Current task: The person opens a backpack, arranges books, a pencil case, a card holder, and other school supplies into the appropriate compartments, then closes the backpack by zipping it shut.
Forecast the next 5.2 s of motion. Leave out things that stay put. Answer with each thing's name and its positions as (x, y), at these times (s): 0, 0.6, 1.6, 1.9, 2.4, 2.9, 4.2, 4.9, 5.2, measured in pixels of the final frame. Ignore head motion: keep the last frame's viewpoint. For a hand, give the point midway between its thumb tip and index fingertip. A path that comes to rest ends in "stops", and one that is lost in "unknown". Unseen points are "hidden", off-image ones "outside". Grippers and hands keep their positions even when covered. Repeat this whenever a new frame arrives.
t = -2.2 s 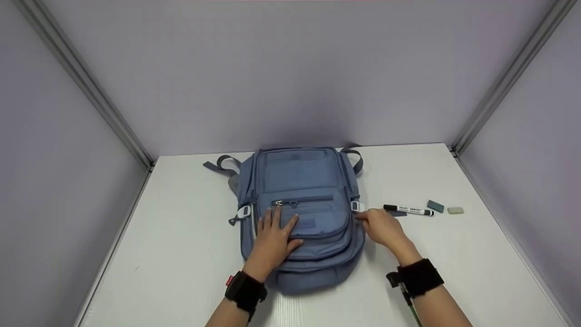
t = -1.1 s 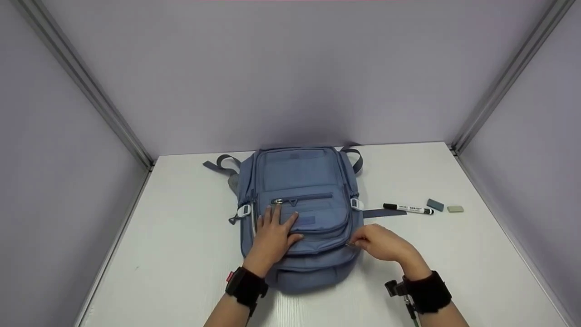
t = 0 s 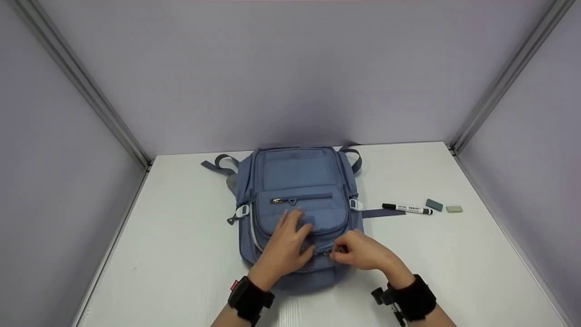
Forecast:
left hand: (312, 238) (323, 255) (300, 261) (281, 260) (261, 258) (267, 256) (247, 240) (242, 224) (241, 214)
right hand: (333, 259) (328, 257) (328, 249) (327, 250) (323, 251) (286, 252) stops

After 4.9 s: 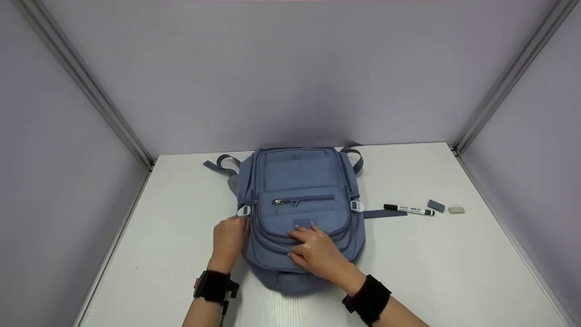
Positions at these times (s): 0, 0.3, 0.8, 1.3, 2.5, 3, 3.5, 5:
left hand: (243, 224) (243, 215) (243, 204) (243, 201) (249, 204) (254, 206) (253, 219) (285, 256)
right hand: (290, 255) (291, 255) (290, 256) (290, 256) (310, 227) (308, 231) stops

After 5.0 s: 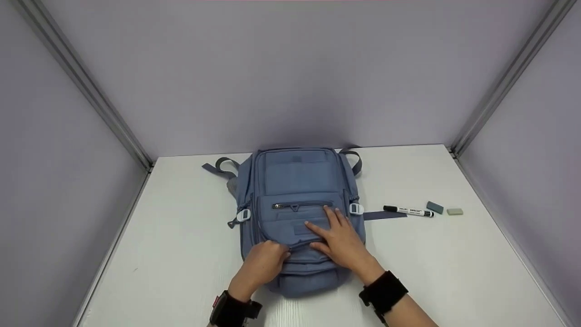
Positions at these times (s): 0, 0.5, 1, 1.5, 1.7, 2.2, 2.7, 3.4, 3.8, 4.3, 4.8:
left hand: (285, 258) (293, 253) (289, 242) (287, 241) (287, 241) (288, 242) (298, 241) stops
right hand: (307, 234) (296, 243) (296, 245) (299, 248) (307, 248) (328, 245) (329, 246) (349, 237) (353, 228) (353, 215) (351, 202)

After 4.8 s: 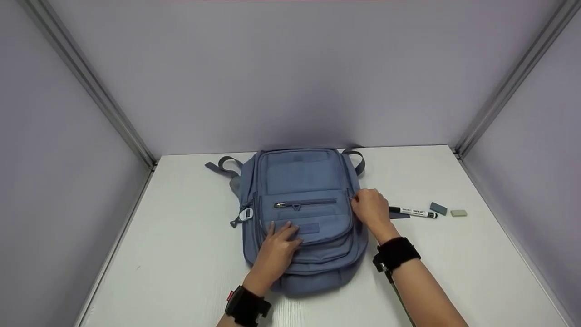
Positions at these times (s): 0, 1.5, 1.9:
left hand: (299, 242) (286, 237) (284, 230)
right hand: (353, 202) (324, 238) (326, 228)

